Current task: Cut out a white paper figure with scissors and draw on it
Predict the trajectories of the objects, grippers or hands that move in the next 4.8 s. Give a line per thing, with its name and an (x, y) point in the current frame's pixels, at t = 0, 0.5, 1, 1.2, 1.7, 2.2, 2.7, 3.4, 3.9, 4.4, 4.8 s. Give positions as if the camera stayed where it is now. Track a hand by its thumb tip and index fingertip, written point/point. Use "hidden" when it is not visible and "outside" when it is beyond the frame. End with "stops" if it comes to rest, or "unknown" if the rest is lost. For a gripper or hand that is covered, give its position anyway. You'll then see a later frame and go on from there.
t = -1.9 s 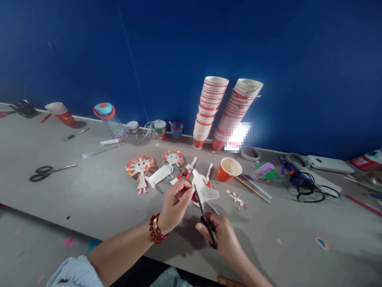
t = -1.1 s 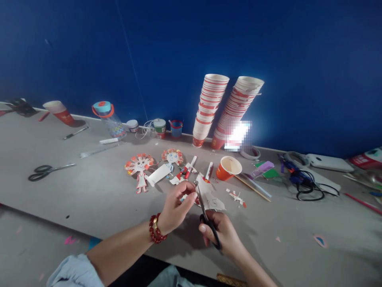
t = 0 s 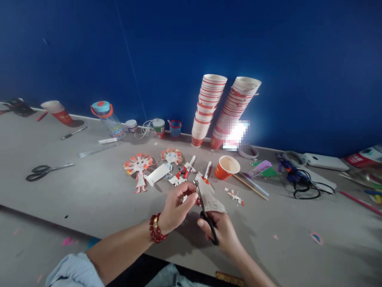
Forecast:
black-handled scissors: (204, 213) (204, 212) (203, 212) (203, 211) (203, 212) (204, 210) (203, 210) (204, 212) (203, 209) (204, 218) (255, 207)
left hand: (197, 192)/(199, 198) (198, 193)/(198, 200) (196, 191)/(196, 198) (195, 190)/(194, 196) (196, 191)/(197, 198) (197, 194)/(199, 200) (198, 194)/(199, 200) (197, 192)/(198, 196) (200, 193)/(199, 198) (193, 184)/(192, 188) (199, 191)/(195, 193)
right hand: (196, 219)/(208, 232) (196, 219)/(210, 232) (195, 221)/(209, 232) (195, 222)/(208, 232) (198, 222)/(205, 232) (196, 219)/(208, 231) (196, 219)/(208, 229) (201, 220)/(202, 230) (198, 218)/(201, 222) (205, 233)/(204, 242) (234, 217)/(234, 215)

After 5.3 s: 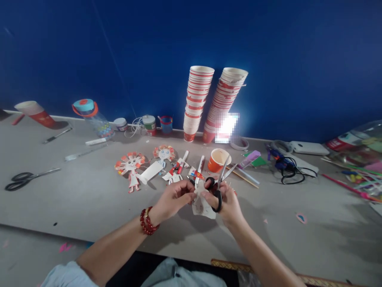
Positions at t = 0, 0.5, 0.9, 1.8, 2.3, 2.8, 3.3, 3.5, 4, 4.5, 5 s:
black-handled scissors: (217, 188) (218, 186) (222, 190) (218, 188) (215, 189) (201, 215) (200, 219) (201, 223) (210, 222) (229, 217) (204, 218)
white paper figure: (202, 203) (200, 202) (195, 197) (193, 203) (196, 208) (195, 207) (194, 207) (194, 210) (197, 213) (199, 207) (196, 207)
right hand: (202, 192)/(207, 187) (202, 190)/(208, 188) (205, 192)/(209, 192) (202, 194)/(207, 189) (203, 193)/(204, 184) (204, 198)/(201, 204) (203, 202)/(198, 206) (202, 205)/(197, 207) (207, 203)/(204, 202) (214, 196)/(218, 196) (207, 202)/(203, 200)

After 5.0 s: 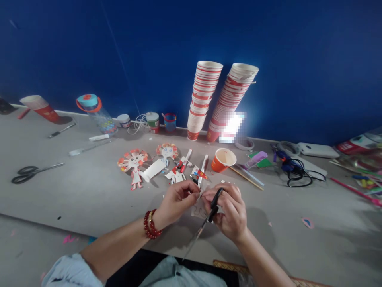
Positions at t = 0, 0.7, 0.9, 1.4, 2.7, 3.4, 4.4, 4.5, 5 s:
black-handled scissors: (208, 218) (231, 191) (230, 191) (226, 193) (231, 211) hidden (196, 210) stops
white paper figure: (199, 207) (204, 203) (204, 201) (204, 203) (201, 192) (199, 181) (195, 175) stops
left hand: (202, 194)/(198, 198) (198, 188)/(195, 193) (196, 188)/(195, 193) (196, 186)/(197, 197) (192, 180)/(189, 190) (190, 179)/(186, 182) (185, 179)/(183, 183) stops
right hand: (212, 202)/(207, 201) (220, 187)/(224, 186) (213, 191)/(216, 189) (209, 193)/(214, 192) (217, 218)/(216, 211) unknown

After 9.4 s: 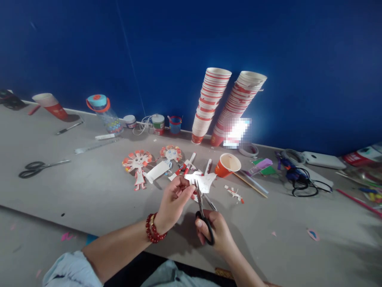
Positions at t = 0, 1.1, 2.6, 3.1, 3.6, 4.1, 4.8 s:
black-handled scissors: (202, 214) (216, 227) (216, 233) (216, 233) (216, 233) (215, 232) (248, 231)
white paper figure: (202, 182) (206, 191) (208, 216) (208, 216) (208, 215) (208, 215) (209, 202)
left hand: (194, 185)/(192, 190) (195, 187)/(190, 188) (199, 205)/(196, 203) (201, 207)/(196, 204) (200, 206)/(197, 204) (200, 206)/(197, 204) (198, 193)/(193, 194)
right hand: (193, 220)/(201, 230) (215, 246)/(222, 253) (210, 251)/(228, 258) (211, 252)/(229, 256) (210, 252)/(231, 256) (210, 251)/(231, 253) (242, 254)/(242, 247)

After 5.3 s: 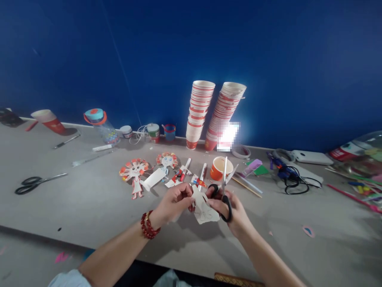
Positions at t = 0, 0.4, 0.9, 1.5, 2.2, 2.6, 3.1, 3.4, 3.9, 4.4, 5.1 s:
black-handled scissors: (222, 194) (223, 196) (223, 196) (222, 197) (221, 198) (223, 198) (227, 198) (226, 195) (214, 223) (206, 216) (204, 212)
white paper figure: (204, 207) (204, 207) (200, 204) (196, 196) (195, 192) (196, 197) (206, 210) (206, 212) (199, 193) (198, 193) (196, 192)
left hand: (197, 198)/(190, 200) (196, 196)/(192, 202) (196, 195)/(189, 204) (199, 198)/(199, 201) (198, 197)/(199, 197) (191, 191)/(194, 196) (203, 218)/(201, 215) (207, 217)/(205, 221) (196, 199)/(197, 209) unknown
right hand: (208, 200)/(208, 196) (206, 199)/(210, 196) (207, 201)/(209, 198) (205, 204)/(210, 199) (203, 204)/(209, 199) (206, 203)/(210, 199) (212, 199)/(213, 196) (211, 199)/(211, 195) (210, 234)/(209, 240) (202, 224)/(200, 233) (200, 221)/(198, 226)

